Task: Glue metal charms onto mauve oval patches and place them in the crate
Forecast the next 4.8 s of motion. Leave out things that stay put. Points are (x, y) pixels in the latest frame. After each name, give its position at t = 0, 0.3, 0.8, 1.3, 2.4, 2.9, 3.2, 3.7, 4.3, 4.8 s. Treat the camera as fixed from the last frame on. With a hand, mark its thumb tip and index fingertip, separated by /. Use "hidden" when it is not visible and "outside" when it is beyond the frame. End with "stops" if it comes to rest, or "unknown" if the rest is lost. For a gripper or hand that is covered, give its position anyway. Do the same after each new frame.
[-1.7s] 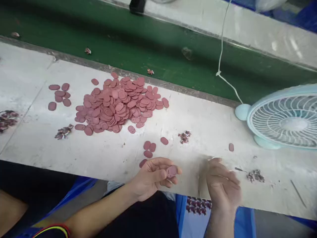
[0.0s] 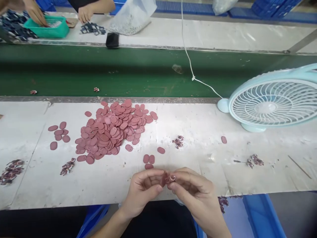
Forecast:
mauve oval patch: (165, 178) (170, 179) (176, 182) (181, 184) (246, 222) (238, 211) (233, 205) hidden hidden hidden
jeweled metal charm: (171, 178) (174, 177) (178, 180) (183, 181) (246, 221) (238, 211) (233, 205) hidden hidden hidden
clear plastic glue bottle: (219, 158) (219, 158) (219, 158) (219, 158) (219, 158) (219, 158) (219, 158) (219, 158) (221, 173) (228, 186)
mauve oval patch: (161, 150) (161, 150) (161, 150) (161, 150) (166, 149) (163, 153) (160, 157) (174, 178) (176, 173) (181, 179)
left hand: (162, 186)/(163, 173) (167, 185)/(168, 173) (173, 187)/(172, 190) (179, 188)/(179, 192) (171, 155)/(170, 147) unknown
right hand: (172, 185)/(169, 179) (174, 185)/(172, 176) (180, 185)/(178, 183) (186, 187)/(185, 183) (242, 214)/(242, 214) unknown

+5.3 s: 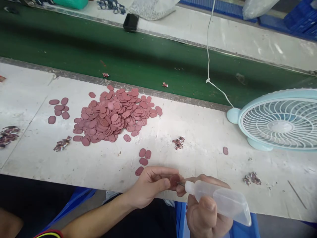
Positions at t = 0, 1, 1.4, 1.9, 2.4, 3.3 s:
clear plastic glue bottle: (220, 200) (221, 205) (231, 170) (226, 162) stops
mauve oval patch: (174, 180) (171, 181) (168, 177) (148, 162) (129, 161) (153, 166)
jeweled metal charm: (165, 85) (165, 85) (165, 85) (165, 85) (188, 84) (154, 165)
left hand: (172, 181)/(180, 174) (169, 180)/(179, 175) (164, 177)/(173, 169) (148, 162)/(155, 155) (133, 163)/(140, 152) (155, 169)/(156, 166)
right hand: (205, 191)/(205, 181) (204, 197)/(202, 182) (238, 170)/(225, 156) (196, 120)/(191, 123) (183, 81)/(185, 82) (160, 169)/(159, 166)

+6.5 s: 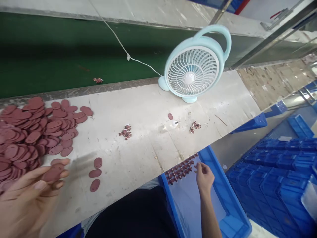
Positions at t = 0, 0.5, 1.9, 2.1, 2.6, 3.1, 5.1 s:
clear plastic glue bottle: (169, 126) (169, 124) (152, 162) (151, 161) (153, 163) hidden hidden
mauve oval patch: (52, 173) (96, 185) (94, 183) (92, 183) (91, 185) (89, 185) outside
left hand: (61, 178)/(54, 170) (104, 181)/(111, 170) (112, 179)/(114, 166) (111, 180)/(113, 167) (111, 181)/(114, 167) (111, 180)/(113, 167) outside/(21, 193)
right hand: (199, 163)/(198, 164) (171, 120)/(164, 120) (130, 167)/(128, 164) (130, 167)/(128, 162) (131, 170)/(129, 162) unknown

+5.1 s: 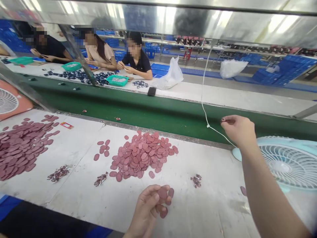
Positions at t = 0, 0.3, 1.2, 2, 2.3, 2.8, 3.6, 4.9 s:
clear plastic glue bottle: hidden (257, 212) (257, 212) (257, 212) (257, 212) (257, 212) (257, 212) (268, 226)
mauve oval patch: (162, 194) (178, 209) (200, 223) (201, 223) (200, 222) outside outside hidden
jeweled metal charm: hidden (206, 217) (214, 219) (214, 219) (212, 218) outside outside hidden
mauve oval patch: (171, 192) (171, 192) (171, 192) (171, 192) (171, 192) (173, 189) (173, 193) (195, 217)
left hand: (160, 193)/(161, 189) (175, 211)/(175, 201) (197, 229)/(196, 229) (196, 229)/(199, 230) (192, 228)/(194, 224) (174, 197)/(175, 195) (184, 198)/(179, 191) (195, 218)/(197, 209)

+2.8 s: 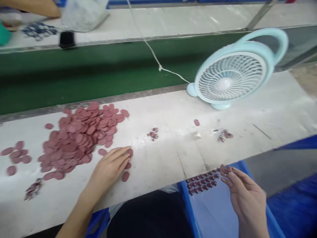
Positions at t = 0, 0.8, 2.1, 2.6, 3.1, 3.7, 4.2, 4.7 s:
clear plastic glue bottle: (203, 134) (203, 134) (206, 142) (175, 168) (170, 170) (172, 173) (182, 159) (190, 136)
mauve oval patch: (225, 170) (221, 183) hidden hidden hidden hidden hidden hidden
jeweled metal charm: (225, 169) (221, 183) hidden hidden hidden hidden hidden hidden
mauve oval patch: (130, 153) (119, 160) (143, 170) (148, 171) (147, 170) (147, 171) (146, 171) (137, 169)
left hand: (127, 161)/(131, 157) (129, 160)/(123, 156) (138, 173)/(142, 163) (141, 177)/(146, 164) (141, 176)/(147, 163) (139, 175)/(145, 164) (139, 175)/(144, 164) (130, 171)/(134, 163)
right hand: (228, 172)/(229, 169) (219, 182)/(221, 181) (209, 134)/(197, 132) (162, 166)/(163, 163) (157, 169)/(157, 165) (162, 168)/(164, 160) (183, 158)/(175, 152) (189, 141)/(189, 135)

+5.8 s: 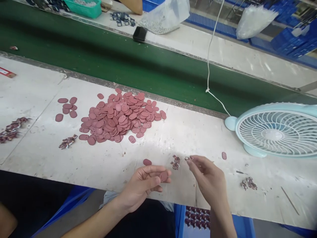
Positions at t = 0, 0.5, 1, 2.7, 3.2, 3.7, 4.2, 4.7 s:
mauve oval patch: (163, 177) (172, 183) (173, 183) (264, 236) (226, 229) (221, 223) hidden hidden
jeweled metal charm: (188, 159) (176, 181) (177, 181) (265, 237) (226, 228) (220, 222) hidden hidden
mauve oval patch: (147, 162) (147, 162) (147, 162) (149, 162) (149, 159) (151, 161) (146, 165) (168, 181)
left hand: (162, 178)/(165, 170) (172, 188)/(168, 186) (172, 188)/(172, 189) (151, 170)/(154, 165) (153, 170)/(156, 165) (158, 167)/(157, 161) (150, 166)/(149, 160) (167, 181)/(171, 177)
right hand: (189, 163)/(188, 160) (177, 185)/(174, 179) (178, 186)/(176, 182) (264, 236)/(265, 236) (225, 224)/(227, 225) (219, 220)/(222, 221) (248, 223)/(243, 222) (236, 166)/(226, 160)

